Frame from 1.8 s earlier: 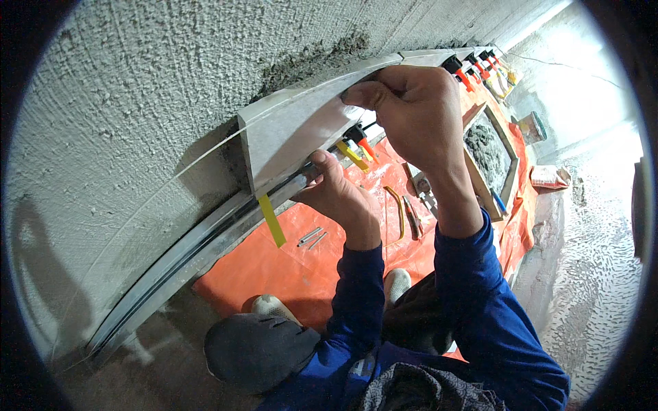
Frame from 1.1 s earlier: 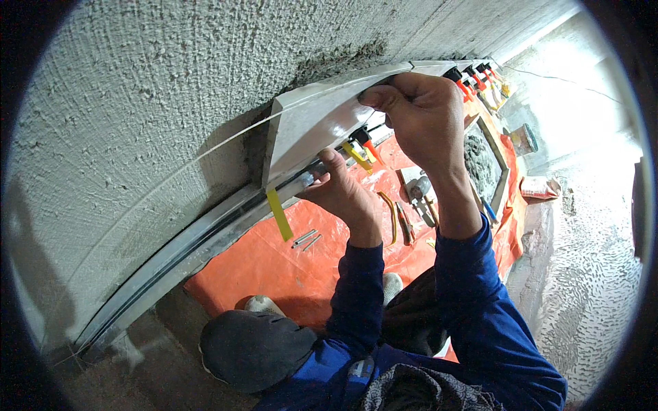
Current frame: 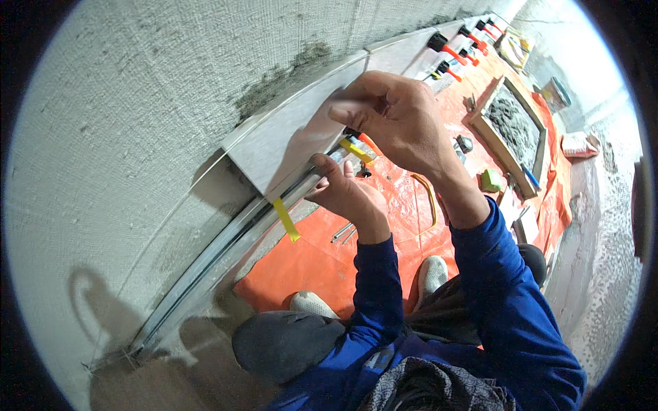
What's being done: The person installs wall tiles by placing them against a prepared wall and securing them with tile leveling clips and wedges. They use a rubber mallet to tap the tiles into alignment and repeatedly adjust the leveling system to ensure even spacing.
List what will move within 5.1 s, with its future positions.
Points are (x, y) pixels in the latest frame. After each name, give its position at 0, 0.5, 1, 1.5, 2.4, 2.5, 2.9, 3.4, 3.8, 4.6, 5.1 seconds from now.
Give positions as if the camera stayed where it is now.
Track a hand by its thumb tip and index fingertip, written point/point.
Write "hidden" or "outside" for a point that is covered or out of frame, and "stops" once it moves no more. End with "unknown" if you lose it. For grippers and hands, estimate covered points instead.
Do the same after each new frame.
left hand: (314, 156)/(307, 169) (304, 158)/(299, 161) (294, 161)/(297, 163) (299, 160)/(288, 167) (297, 157)/(289, 165) (298, 157)/(290, 165) (301, 160)/(292, 167) (318, 161)/(311, 174) (326, 162)/(316, 174) (267, 129)/(229, 101) (203, 169)/(163, 161)
right hand: (337, 108)/(354, 106) (367, 123)/(376, 130) (357, 115)/(360, 120) (355, 116)/(359, 118) (374, 125)/(398, 99) (372, 130)/(395, 102) (376, 133)/(379, 103) (398, 121)/(397, 105) (397, 111)/(392, 112) (348, 119)/(360, 117) (331, 106)/(345, 100)

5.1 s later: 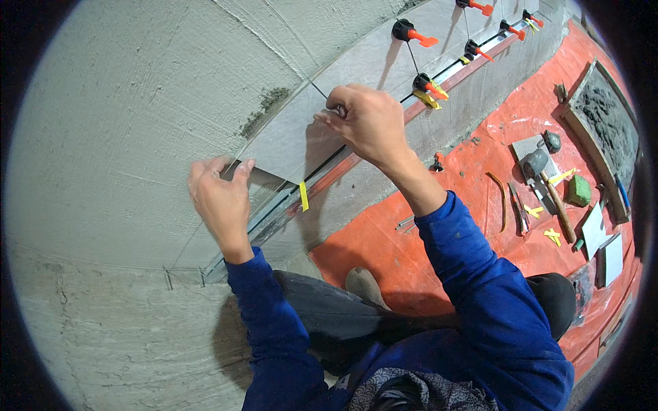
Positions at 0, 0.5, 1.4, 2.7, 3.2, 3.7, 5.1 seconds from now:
left hand: (246, 164)/(225, 160) (250, 162)/(230, 160) (249, 173)/(228, 164) (277, 137)/(254, 108) (317, 103)/(299, 72) (330, 106)/(308, 85) (340, 96)/(319, 97)
right hand: (323, 117)/(338, 109) (324, 116)/(336, 109) (378, 87)/(376, 73) (418, 141)/(426, 79) (431, 125)/(429, 99) (430, 81)/(434, 74) (424, 78)/(431, 67)

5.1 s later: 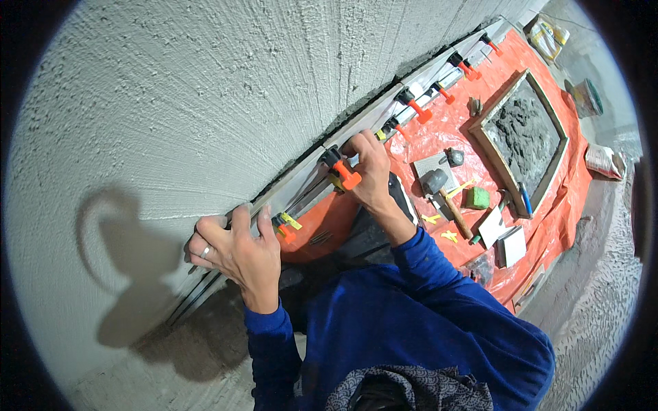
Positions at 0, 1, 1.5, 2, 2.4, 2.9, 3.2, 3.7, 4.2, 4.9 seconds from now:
rubber mallet with wooden handle: (445, 197) (445, 197) (445, 197) (445, 197) (445, 197) (445, 197) (445, 197) (445, 197) (445, 197) (436, 215)
left hand: (266, 210)/(248, 214) (267, 209)/(248, 215) (267, 208)/(247, 216) (264, 215)/(245, 217) (335, 189)/(333, 185) (303, 156)/(297, 155) (302, 151)/(295, 154) (297, 147)/(288, 151) (297, 146)/(290, 150) (311, 150)/(313, 156)
right hand: (338, 160)/(347, 154) (340, 158)/(349, 153) (341, 158)/(351, 155) (333, 154)/(344, 152) (329, 155)/(336, 151) (433, 206)/(433, 205) (423, 229)/(424, 229) (427, 222)/(427, 220) (444, 222)/(452, 212) (430, 217)/(445, 205)

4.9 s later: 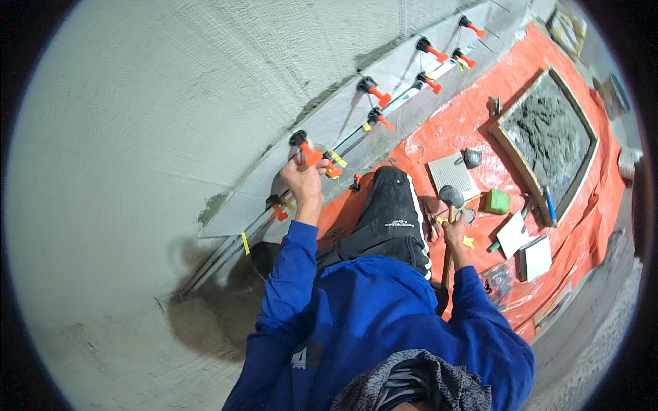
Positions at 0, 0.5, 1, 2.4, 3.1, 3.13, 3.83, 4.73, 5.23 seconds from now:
rubber mallet with wooden handle: (451, 218) (510, 197) (431, 237) (406, 214) (416, 221) (415, 220) (409, 215) (409, 225) (398, 216)
left hand: (306, 143)/(311, 149) (316, 144)/(325, 148) (316, 143)/(326, 154) (319, 141)/(326, 152) (316, 137)/(326, 152) (315, 136)/(325, 152) (318, 134)/(329, 151) stops
right hand: (446, 220)/(463, 209) (499, 193)/(514, 175) (434, 240)/(434, 217) (415, 221)/(407, 191) (420, 229)/(417, 199) (418, 224)/(414, 197) (413, 227)/(412, 193) (413, 242)/(413, 205) (403, 224)/(398, 194)

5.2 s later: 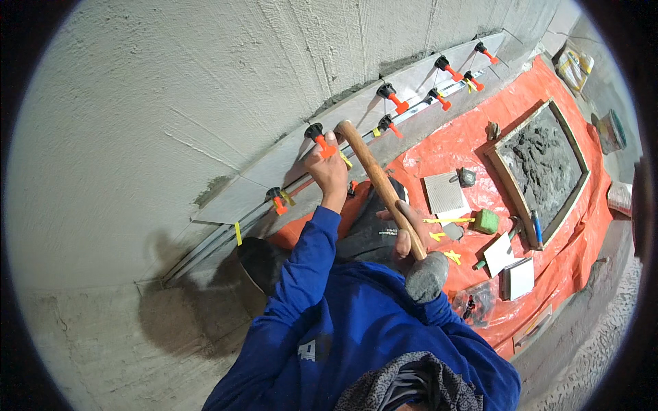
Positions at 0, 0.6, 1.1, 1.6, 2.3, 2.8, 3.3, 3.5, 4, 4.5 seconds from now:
rubber mallet with wooden handle: (401, 219) (409, 223) (397, 219) (402, 219) (415, 235) (420, 233) (421, 225) (421, 226) (409, 217) (412, 222)
left hand: (329, 133)/(337, 150) (329, 133)/(337, 147) (329, 134)/(337, 148) (330, 134)/(337, 149) (328, 134)/(338, 156) (357, 145)/(357, 149) (374, 165)/(351, 149) (377, 173)/(349, 150) stops
right hand: (403, 228)/(402, 199) (411, 246)/(414, 210) (396, 230)/(397, 201) (400, 236)/(403, 206) (411, 254)/(417, 223) (418, 244)/(422, 217) (421, 239)/(424, 210) (421, 240)/(423, 213) (408, 224)/(408, 199) (409, 232)/(412, 205)

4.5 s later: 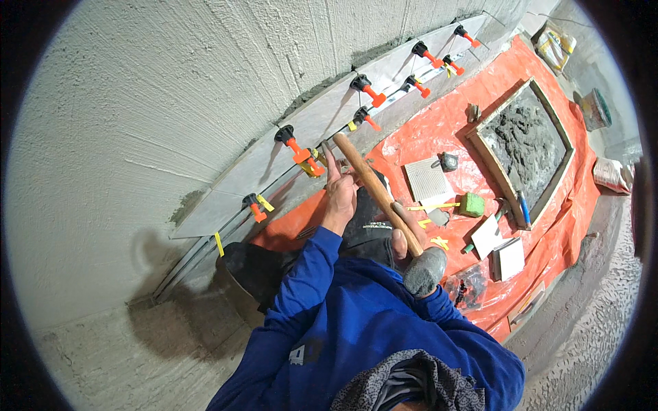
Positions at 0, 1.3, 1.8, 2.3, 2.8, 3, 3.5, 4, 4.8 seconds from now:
rubber mallet with wooden handle: (396, 218) (465, 236) (464, 236) (450, 264) (416, 262) (413, 260) (425, 263) stops
left hand: (357, 173)/(327, 145) (391, 187)/(383, 155) (398, 400)/(391, 378) (375, 283)/(373, 273) (301, 263)/(298, 260) (295, 265)/(292, 261) (275, 255)/(278, 264) (260, 270)/(265, 269) (258, 284)/(259, 283)
right hand: (394, 229)/(394, 200) (471, 248)/(466, 221) (468, 237)/(463, 222) (445, 247)/(451, 240) (415, 266)/(418, 261) (412, 264)/(415, 259) (427, 252)/(427, 249) outside outside/(353, 410)

